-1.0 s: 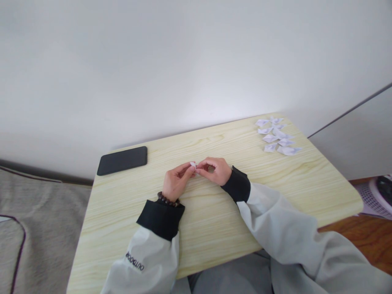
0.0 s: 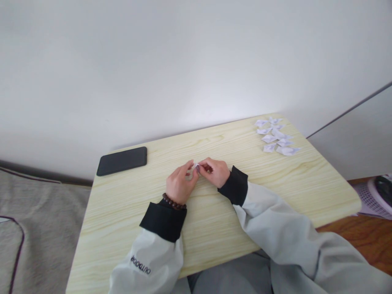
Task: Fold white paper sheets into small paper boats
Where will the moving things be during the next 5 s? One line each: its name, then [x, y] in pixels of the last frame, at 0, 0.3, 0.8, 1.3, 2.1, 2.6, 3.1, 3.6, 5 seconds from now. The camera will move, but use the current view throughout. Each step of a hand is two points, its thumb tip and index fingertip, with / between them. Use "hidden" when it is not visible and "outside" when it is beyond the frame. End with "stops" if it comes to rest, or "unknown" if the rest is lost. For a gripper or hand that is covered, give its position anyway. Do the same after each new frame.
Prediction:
left hand: [196, 170]/[194, 162] [194, 170]/[195, 165] [195, 169]/[195, 163] [195, 169]/[192, 161] [195, 168]/[193, 166] [194, 167]/[194, 169] [199, 171]/[197, 172] stops

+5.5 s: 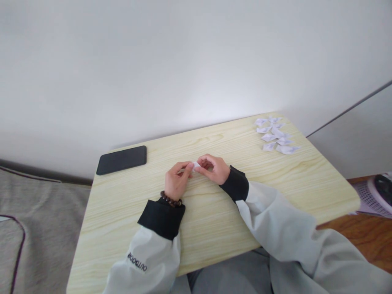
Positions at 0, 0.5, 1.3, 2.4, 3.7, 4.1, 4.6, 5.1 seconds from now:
left hand: [194, 165]/[195, 166] [194, 165]/[192, 165] [194, 166]/[193, 164] [192, 168]/[191, 162] [194, 165]/[190, 164] [198, 172]/[198, 169] [196, 171]/[196, 169] [193, 169]/[195, 169]
right hand: [195, 170]/[198, 166] [197, 168]/[198, 167] [197, 167]/[195, 165] [203, 161]/[201, 161] [198, 165]/[199, 165] [199, 164]/[201, 163] [201, 170]/[197, 169] [200, 167]/[197, 169]

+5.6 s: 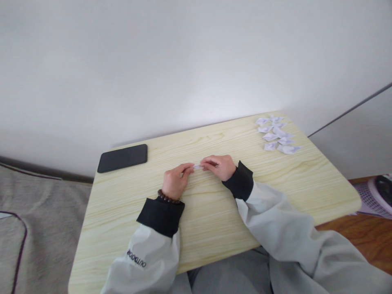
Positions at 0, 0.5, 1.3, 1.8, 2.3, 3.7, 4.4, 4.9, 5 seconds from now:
left hand: [192, 168]/[194, 165] [198, 169]/[196, 168] [199, 173]/[196, 164] [194, 168]/[196, 165] [191, 168]/[196, 165] [194, 171]/[194, 171] stops

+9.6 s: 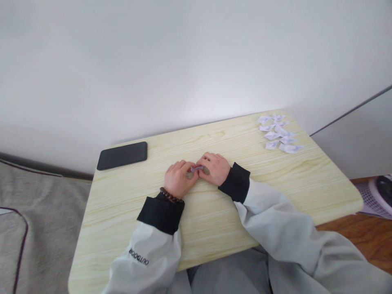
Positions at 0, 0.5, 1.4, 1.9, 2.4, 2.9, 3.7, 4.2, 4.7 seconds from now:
left hand: [196, 171]/[196, 169] [194, 170]/[193, 165] [194, 167]/[192, 167] [192, 170]/[189, 164] [193, 168]/[192, 168] [193, 170]/[192, 167] [195, 169]/[194, 164] [196, 170]/[194, 165] [192, 167]/[192, 162]
right hand: [199, 170]/[198, 167] [203, 162]/[201, 163] [201, 164]/[198, 166] [203, 165]/[201, 162] [204, 164]/[204, 165] [205, 165]/[202, 164] [206, 158]/[204, 164] [204, 162]/[204, 164] [204, 160]/[203, 160]

